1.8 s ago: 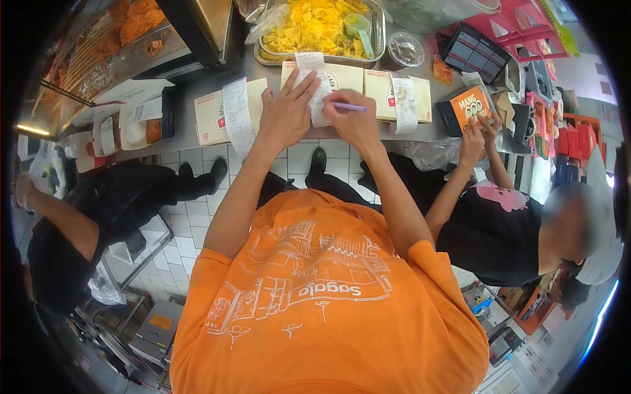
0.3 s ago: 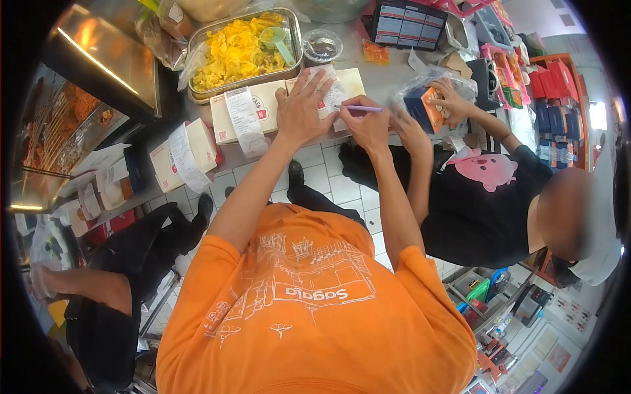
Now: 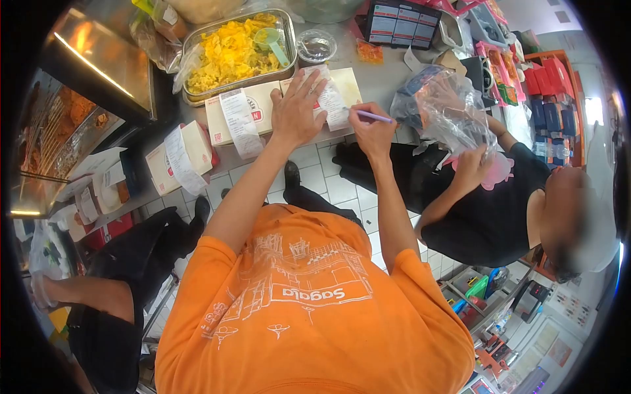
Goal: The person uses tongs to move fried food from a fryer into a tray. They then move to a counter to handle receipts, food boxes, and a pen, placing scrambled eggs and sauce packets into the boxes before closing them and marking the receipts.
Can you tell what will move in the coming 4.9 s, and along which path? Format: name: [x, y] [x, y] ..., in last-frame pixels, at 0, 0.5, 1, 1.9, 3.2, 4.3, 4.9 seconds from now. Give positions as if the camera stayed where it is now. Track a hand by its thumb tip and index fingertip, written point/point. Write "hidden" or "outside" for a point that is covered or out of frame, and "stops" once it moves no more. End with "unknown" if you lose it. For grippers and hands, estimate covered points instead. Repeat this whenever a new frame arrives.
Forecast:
purple pen: [375, 117] [377, 123] [330, 113] [399, 125] [195, 137] [75, 229] [166, 152]
cream takeaway box: [179, 158] [179, 158] [192, 153] [271, 114] stops
cream takeaway box: [325, 98] [325, 98] [328, 94] [395, 85] [401, 84] stops
white paper receipt: [183, 162] [183, 162] [192, 157] [280, 115] stops
white paper receipt: [330, 98] [330, 98] [327, 88] hidden [413, 87] stops
orange Mang Katsu box: [114, 185] [114, 185] [114, 185] [114, 185] [169, 163] [177, 158] [177, 158]
white receipt with dark header: [113, 174] [113, 174] [113, 174] [113, 174] [44, 234] [50, 209] [51, 213]
left hand: [325, 112]/[325, 82] [305, 117]/[310, 86] [179, 159]/[163, 145] [202, 148]/[185, 135] [62, 255]/[37, 221] [47, 231]/[36, 197] [49, 231]/[40, 197]
right hand: [352, 114]/[354, 113] [355, 113]/[355, 107] [322, 103]/[339, 85] [391, 98]/[389, 88] [191, 141]/[200, 133] [70, 233]/[75, 229] [159, 165]/[163, 146]

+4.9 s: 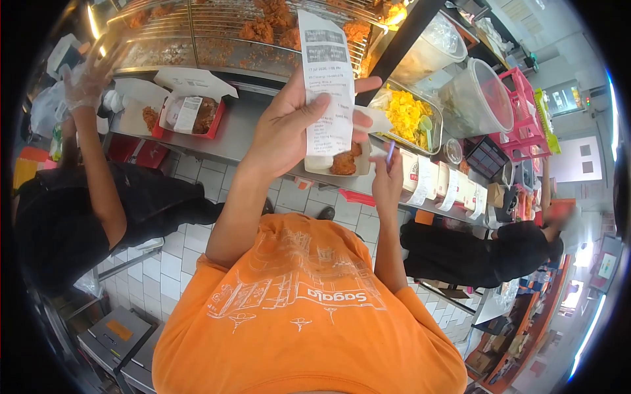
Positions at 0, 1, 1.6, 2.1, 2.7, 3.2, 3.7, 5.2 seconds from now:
white receipt with dark header: [328, 84] [376, 96] [391, 113] [342, 131] [424, 99] [479, 101] [469, 101] [317, 156]
clear packet of green leaves: hidden hidden [488, 99] [365, 138] [321, 158] stops
left hand: [330, 93]/[343, 59] [391, 102]/[359, 64] [400, 121]/[375, 74] [351, 140]/[326, 91] [425, 115]/[385, 73] [475, 111]/[451, 83] [465, 109]/[441, 85] [328, 191]/[325, 151]
right hand: [378, 157]/[382, 148] [446, 78]/[439, 71] [484, 82]/[483, 77] [382, 135]/[384, 132] [536, 124]/[538, 122] [558, 126]/[559, 126] [557, 139]/[557, 138] [387, 161]/[390, 166]

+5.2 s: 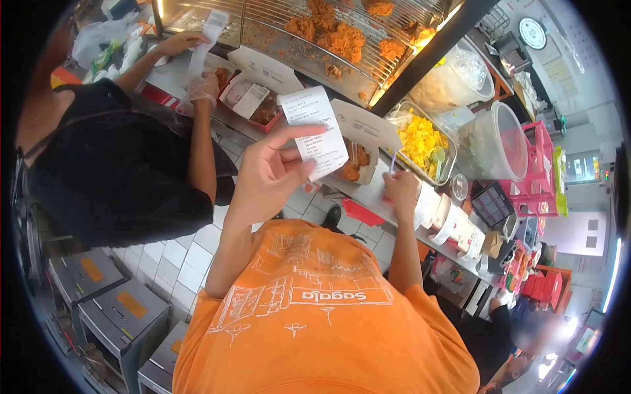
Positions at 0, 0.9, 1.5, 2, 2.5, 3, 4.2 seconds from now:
purple pen: [392, 164] [286, 187] [255, 194] [266, 202] [239, 281] [300, 328] [393, 170]
white receipt with dark header: [314, 132] [205, 221] [270, 262] [256, 269] [247, 276] [272, 261] [321, 120]
left hand: [316, 166]/[323, 131] [228, 234]/[223, 223] [278, 265]/[271, 261] [265, 273]/[258, 267] [261, 289]/[251, 274] [289, 289]/[284, 263] [332, 135]/[340, 124]
right hand: [390, 176]/[392, 182] [337, 215]/[337, 214] [292, 216]/[293, 215] [272, 205]/[278, 202] [263, 271]/[264, 266] [297, 281]/[299, 277] [373, 174]/[382, 155]

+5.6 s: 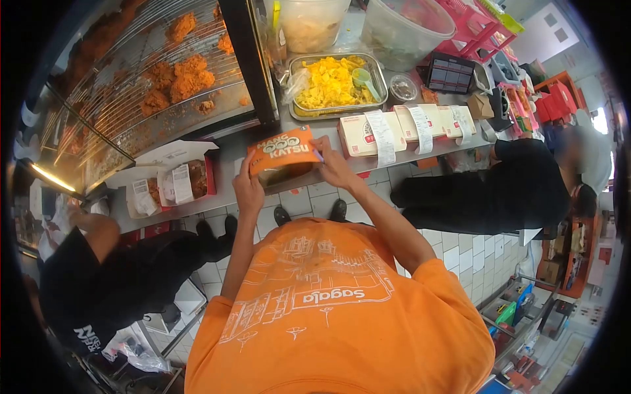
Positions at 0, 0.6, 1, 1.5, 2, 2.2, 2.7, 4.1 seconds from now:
purple pen: [318, 156] [318, 161] [313, 174] [313, 178] [316, 159] [313, 173] [331, 177] [246, 152]
orange Mang Katsu box: [284, 158] [287, 160] [290, 160] [291, 161] [281, 161] [285, 161] [310, 146] [308, 146]
white receipt with dark header: [241, 166] [242, 157] [258, 148] [259, 152] [291, 155] [290, 164] [307, 150] [312, 145]
long white receipt: [182, 183] [182, 183] [182, 183] [182, 183] [182, 183] [182, 183] [182, 183] [193, 150]
left hand: [255, 170]/[254, 150] [281, 180]/[258, 147] [285, 182]/[275, 139] [288, 182]/[274, 145] [293, 165]/[292, 145] [287, 163]/[280, 141] [295, 159]/[283, 137] [189, 165]/[182, 150]
right hand: [317, 159]/[317, 142] [319, 176]/[316, 151] [312, 176]/[304, 147] [315, 179]/[305, 158] [295, 168]/[299, 168] [300, 179]/[300, 186] [320, 181]/[336, 187] [212, 158]/[219, 140]

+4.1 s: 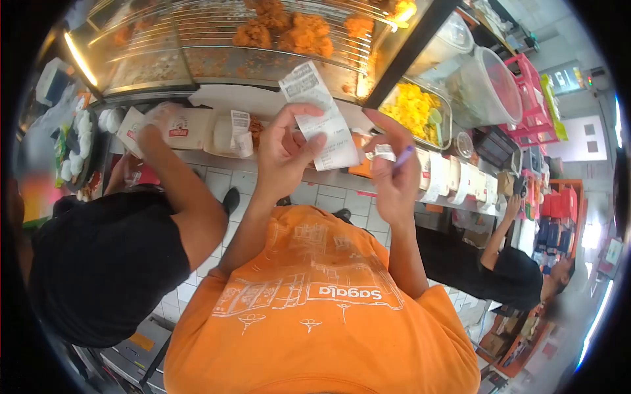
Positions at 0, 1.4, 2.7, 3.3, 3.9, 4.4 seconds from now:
purple pen: [402, 159] [363, 205] [501, 150] [406, 207] [323, 237] [288, 261]
long white receipt: [319, 116] [325, 126] [486, 130] [381, 225] [272, 226] [249, 250]
clear packet of green leaves: hidden hidden hidden [485, 68] [336, 154] [323, 150]
left hand: [321, 132]/[318, 111] [324, 96]/[348, 74] [502, 138]/[492, 130] [405, 227]/[377, 191] [283, 247]/[288, 206] [255, 266]/[267, 239]
right hand: [365, 143]/[369, 128] [336, 201]/[324, 211] [516, 135]/[513, 130] [487, 64]/[489, 61] [348, 152]/[341, 148] [298, 127]/[298, 128]

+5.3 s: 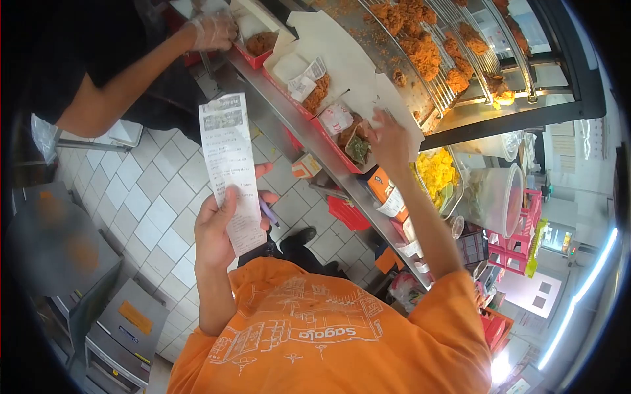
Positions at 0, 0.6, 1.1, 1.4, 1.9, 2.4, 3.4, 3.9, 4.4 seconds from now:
purple pen: [267, 212] [311, 203] [322, 213] [354, 221] [376, 364] outside hidden hidden hidden
long white receipt: [232, 172] [295, 164] [308, 178] [355, 202] [386, 361] outside hidden hidden outside
orange sauce packets: hidden hidden hidden hidden hidden hidden [476, 303] [479, 320] [452, 367]
left hand: [230, 187]/[259, 169] [293, 171]/[311, 170] [308, 186]/[320, 182] [361, 209]/[365, 193] [386, 368]/[399, 349] outside/[429, 389] outside outside outside
right hand: [370, 126]/[377, 111] [367, 123]/[347, 130] [355, 123]/[341, 136] [347, 253]/[349, 246] [334, 381]/[337, 375] [380, 377]/[374, 370] [473, 304]/[473, 303] [478, 322]/[479, 319] [451, 367]/[454, 361]

